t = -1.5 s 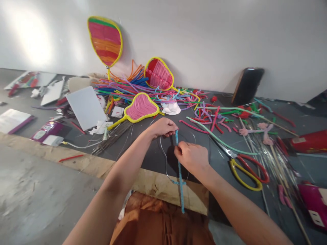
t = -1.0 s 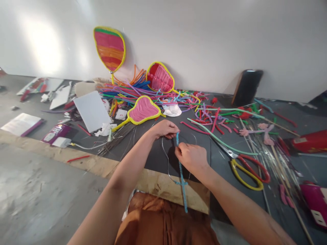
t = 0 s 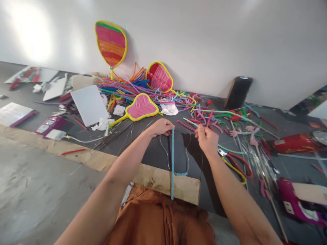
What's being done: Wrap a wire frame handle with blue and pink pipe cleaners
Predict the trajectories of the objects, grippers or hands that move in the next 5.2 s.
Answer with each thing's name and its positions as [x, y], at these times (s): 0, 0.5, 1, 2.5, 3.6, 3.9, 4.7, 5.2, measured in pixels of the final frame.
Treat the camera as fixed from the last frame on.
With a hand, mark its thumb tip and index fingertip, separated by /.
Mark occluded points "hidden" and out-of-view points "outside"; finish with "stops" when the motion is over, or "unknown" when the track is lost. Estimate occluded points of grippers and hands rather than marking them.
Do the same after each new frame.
wire frame with blue-wrapped handle: [173, 160] [172, 157] [172, 159] [174, 160] [173, 160] [173, 162] [175, 167] [179, 167]
left hand: [177, 127]/[173, 131] [175, 124]/[172, 129] [176, 127]/[173, 132] [175, 128]/[173, 132] [175, 127]/[172, 130] [176, 129]/[171, 133] [180, 132]/[177, 137] [183, 132]/[180, 137]
right hand: [199, 125]/[195, 133] [186, 133]/[184, 129] [179, 179]/[172, 173] [179, 182]/[173, 174] [181, 183]/[172, 177] [195, 158]/[188, 149] [186, 132]/[183, 133] [185, 140]/[189, 146]

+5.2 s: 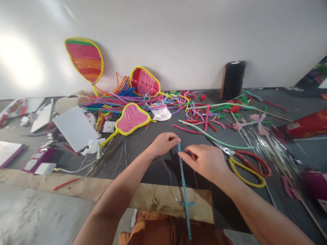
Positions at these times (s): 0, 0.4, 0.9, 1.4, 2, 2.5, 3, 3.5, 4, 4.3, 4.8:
wire frame with blue-wrapped handle: [183, 182] [185, 185] [186, 185] [187, 183] [187, 186] [183, 186] [175, 180] [177, 179] [178, 184] [178, 183] [179, 188]
mint green pipe cleaner: [215, 140] [215, 140] [215, 140] [215, 140] [215, 140] [215, 140] [223, 140] [225, 141] [237, 134] [240, 133] [214, 134]
left hand: [180, 139]/[179, 144] [182, 140]/[180, 144] [180, 140]/[180, 144] [179, 140]/[181, 143] [179, 143]/[179, 146] [179, 144]/[178, 148] [166, 140]/[164, 143] [171, 141]/[168, 145] [172, 144]/[170, 149] stops
right hand: [183, 150]/[190, 155] [183, 154]/[186, 158] [183, 154]/[185, 159] [182, 154]/[184, 158] [181, 155]/[182, 158] [190, 149]/[187, 149] [192, 126]/[189, 123] [197, 129]/[192, 126] [215, 122]/[209, 120] [213, 120]/[208, 119] [175, 145]/[179, 148]

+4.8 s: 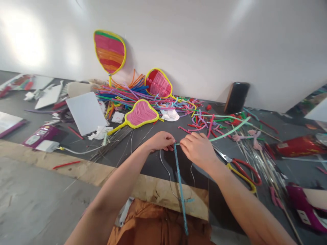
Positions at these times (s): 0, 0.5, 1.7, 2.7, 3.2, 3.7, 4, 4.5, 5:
mint green pipe cleaner: [219, 138] [215, 150] [213, 141] [222, 132] stops
pink pipe cleaner: hidden hidden hidden [148, 106] [179, 102] [268, 111] [241, 154] [222, 154] [221, 155]
right hand: [182, 143]/[184, 146] [181, 142]/[182, 145] [183, 143]/[182, 144] [170, 108]/[168, 111] [202, 97]/[205, 98] [225, 124]/[213, 120] [187, 146]/[189, 151] [183, 145]/[184, 148] [178, 147]/[182, 146]

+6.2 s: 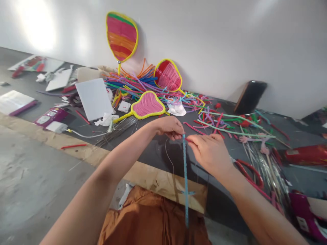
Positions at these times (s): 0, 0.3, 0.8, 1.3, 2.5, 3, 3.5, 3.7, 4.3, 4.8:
wire frame with blue-wrapped handle: [185, 174] [183, 177] [185, 175] [190, 180] [192, 177] stops
pink pipe cleaner: [238, 165] [250, 189] [234, 173] [206, 141] [207, 138] stops
left hand: [186, 135]/[184, 136] [185, 141]/[184, 141] [187, 139]/[185, 140] [196, 143]/[196, 146] [203, 148]/[195, 142] [202, 149]/[197, 140] stops
right hand: [191, 141]/[189, 141] [203, 154]/[197, 153] [210, 137]/[208, 133] [198, 143]/[200, 146] [201, 140]/[202, 142] [202, 139]/[199, 142] [202, 139]/[200, 142] stops

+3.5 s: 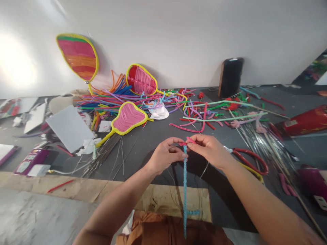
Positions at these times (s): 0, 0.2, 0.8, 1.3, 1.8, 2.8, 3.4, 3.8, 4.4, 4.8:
wire frame with blue-wrapped handle: [185, 189] [185, 189] [185, 187] [185, 188] [185, 189] [184, 190] [182, 189] [181, 190] [180, 193] [176, 179]
pink pipe cleaner: [192, 140] [191, 140] [193, 138] [193, 139] [193, 140] [191, 142] [200, 138] [197, 154] [227, 184] [211, 168]
left hand: [190, 155]/[184, 143] [189, 154]/[184, 143] [189, 155]/[184, 143] [189, 154]/[184, 142] [189, 155]/[184, 143] [188, 155]/[183, 145] [186, 154]/[183, 144] [184, 154]/[182, 144] [183, 156]/[183, 145] [176, 146]/[174, 138]
right hand: [187, 143]/[187, 147] [187, 144]/[187, 147] [188, 141]/[188, 146] [188, 141]/[187, 146] [187, 143]/[188, 148] [187, 144]/[187, 149] [203, 142]/[197, 138] [201, 156]/[202, 155] [189, 154]/[191, 153] [198, 167]/[199, 165]

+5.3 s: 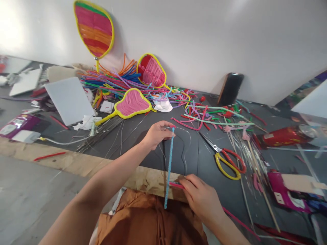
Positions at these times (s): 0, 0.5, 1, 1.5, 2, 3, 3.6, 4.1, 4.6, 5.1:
wire frame with blue-wrapped handle: [170, 165] [164, 167] [164, 166] [174, 177] [177, 178] [172, 175] [171, 173] stops
pink pipe cleaner: [221, 208] [201, 198] [206, 185] [198, 177] [202, 183] [200, 177] [183, 137] [189, 137] [181, 135] [188, 140]
left hand: [176, 134]/[174, 127] [175, 134]/[173, 130] [175, 133]/[174, 127] [171, 130]/[174, 131] [165, 133]/[170, 133] [164, 138]/[172, 136] [173, 139]/[172, 135] stops
right hand: [186, 184]/[179, 182] [171, 194]/[156, 187] [178, 162]/[174, 159] [168, 161]/[169, 168] [175, 165]/[172, 151] [173, 157]/[172, 149] [180, 137]/[180, 139] [184, 135]/[184, 139] [180, 134]/[180, 137] [186, 140]/[187, 143]

